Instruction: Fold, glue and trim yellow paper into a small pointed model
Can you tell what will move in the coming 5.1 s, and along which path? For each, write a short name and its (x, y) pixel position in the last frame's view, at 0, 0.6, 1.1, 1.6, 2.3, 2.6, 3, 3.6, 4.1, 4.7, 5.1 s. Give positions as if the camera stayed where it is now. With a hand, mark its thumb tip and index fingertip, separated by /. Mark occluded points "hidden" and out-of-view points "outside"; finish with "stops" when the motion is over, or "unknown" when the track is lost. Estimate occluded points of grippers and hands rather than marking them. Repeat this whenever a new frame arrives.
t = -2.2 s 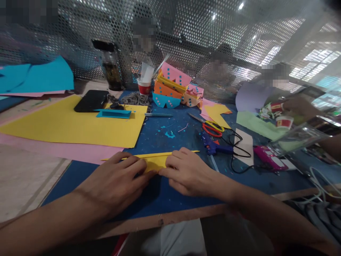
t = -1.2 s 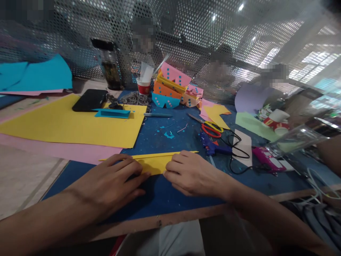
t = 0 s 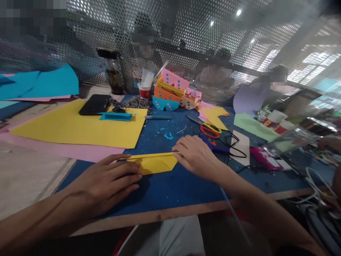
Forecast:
folded yellow paper model: (155, 162) (153, 160) (162, 137) (165, 143) stops
left hand: (134, 181)/(143, 179) (140, 154)/(141, 153) (155, 146)/(147, 145) (164, 160)/(156, 153) (164, 163)/(156, 154) (165, 164)/(156, 156) (164, 164)/(156, 157) (161, 162)/(153, 154) (161, 163)/(155, 156) stops
right hand: (174, 153)/(175, 153) (172, 149)/(172, 148) (171, 141)/(178, 139) (165, 148)/(176, 151) (165, 145)/(176, 152) (166, 145)/(176, 153) (165, 146)/(176, 154) stops

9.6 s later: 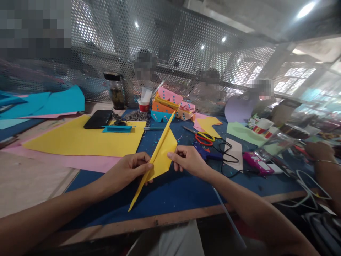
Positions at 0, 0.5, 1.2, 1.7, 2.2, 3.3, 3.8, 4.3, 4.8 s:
right hand: (161, 155)/(174, 162) (163, 153)/(175, 163) (163, 152)/(176, 164) (163, 152)/(176, 165) (163, 152)/(176, 165) (162, 152)/(175, 160) (163, 152)/(175, 161) (164, 150)/(176, 162) (165, 149)/(175, 160)

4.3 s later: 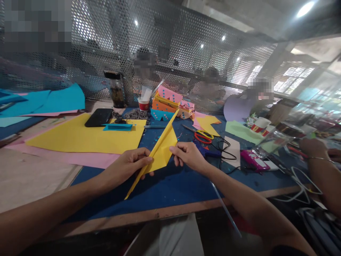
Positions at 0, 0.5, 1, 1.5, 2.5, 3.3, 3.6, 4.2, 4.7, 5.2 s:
folded yellow paper model: (161, 149) (161, 149) (155, 140) (148, 136) (154, 159) stops
light blue pen: (157, 127) (157, 127) (157, 127) (157, 127) (157, 127) (153, 126) (148, 131) (156, 148) (191, 135) (184, 123)
clear pen cap: (148, 127) (148, 127) (148, 127) (148, 127) (148, 127) (148, 128) (143, 134) (149, 149) (135, 133) (148, 138)
left hand: (160, 160)/(151, 164) (159, 160)/(149, 164) (154, 154)/(146, 157) (153, 154)/(146, 156) (146, 179)/(153, 174) (145, 175)/(152, 174) (136, 151)/(138, 141) (147, 151)/(146, 152) (140, 134)/(137, 135) (150, 150)/(153, 147)
right hand: (165, 147)/(176, 159) (165, 146)/(175, 157) (174, 134)/(176, 146) (147, 171)/(158, 169) (177, 163)/(177, 165) (156, 128)/(156, 128) (155, 133)/(154, 133) (152, 153)/(152, 156) (189, 142)/(179, 139) (175, 141)/(179, 137)

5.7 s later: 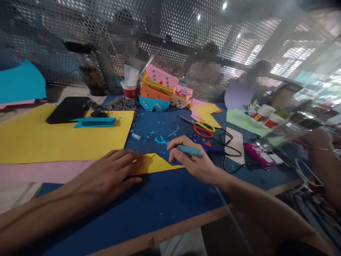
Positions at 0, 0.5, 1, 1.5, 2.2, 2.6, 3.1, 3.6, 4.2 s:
folded yellow paper model: (151, 164) (149, 163) (148, 164) (148, 164) (148, 164) (151, 164) (153, 162) (147, 164) (139, 165)
light blue pen: (185, 149) (182, 160) (184, 162) (182, 163) (183, 161) (182, 161) (187, 160) (182, 161) (85, 221)
left hand: (140, 176)/(148, 164) (140, 193)/(152, 174) (137, 195)/(153, 175) (137, 196)/(153, 174) (137, 192)/(151, 175) (139, 189)/(152, 173) (134, 198)/(149, 172) (113, 213)/(127, 183) (107, 225)/(122, 192)
right hand: (170, 151)/(168, 151) (166, 162)/(164, 164) (167, 164)/(174, 166) (165, 166)/(173, 169) (166, 163)/(173, 166) (170, 172)/(170, 163) (177, 165)/(175, 163) (178, 164)/(175, 162) (120, 203)/(120, 197)

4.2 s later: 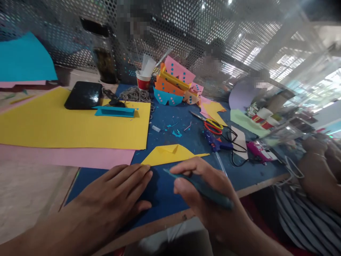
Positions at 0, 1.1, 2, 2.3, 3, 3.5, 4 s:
light blue pen: (200, 186) (175, 170) (173, 172) (172, 172) (171, 172) (172, 172) (184, 176)
left hand: (151, 203)/(153, 177) (143, 199)/(148, 185) (143, 197)/(149, 183) (143, 199)/(150, 182) (144, 199)/(149, 181) (143, 200)/(149, 183) (139, 198)/(147, 186)
right hand: (173, 183)/(171, 179) (157, 160)/(161, 168) (155, 162)/(159, 169) (155, 162)/(159, 170) (155, 163)/(158, 170) (154, 164)/(158, 171) (168, 160)/(167, 165)

